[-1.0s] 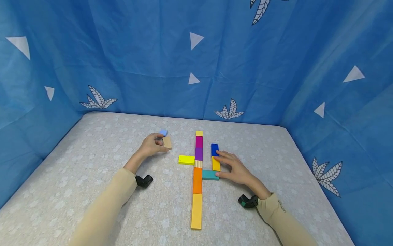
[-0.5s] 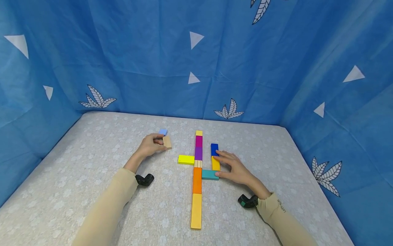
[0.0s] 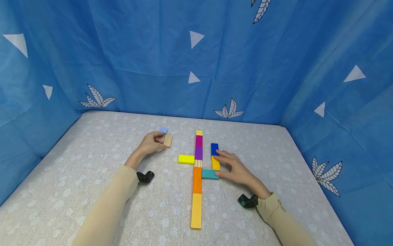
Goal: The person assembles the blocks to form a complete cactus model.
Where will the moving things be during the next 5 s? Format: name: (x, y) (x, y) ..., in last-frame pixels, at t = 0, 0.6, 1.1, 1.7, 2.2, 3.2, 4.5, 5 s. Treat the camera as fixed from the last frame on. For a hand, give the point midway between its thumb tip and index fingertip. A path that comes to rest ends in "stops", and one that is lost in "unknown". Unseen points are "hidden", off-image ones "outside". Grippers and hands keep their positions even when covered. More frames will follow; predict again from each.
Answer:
natural wood rectangular block: (168, 141) (168, 141) (169, 141) (180, 145) (180, 147) stops
left hand: (163, 140) (165, 140) (166, 140) (178, 144) (179, 147) (180, 149) (160, 128) (160, 129)

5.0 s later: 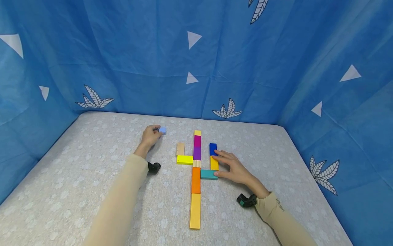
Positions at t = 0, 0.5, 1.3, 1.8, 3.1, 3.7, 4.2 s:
small light blue cube block: (162, 131) (163, 131) (168, 131) (180, 132) (182, 139) stops
left hand: (159, 129) (158, 130) (164, 129) (177, 131) (179, 138) stops

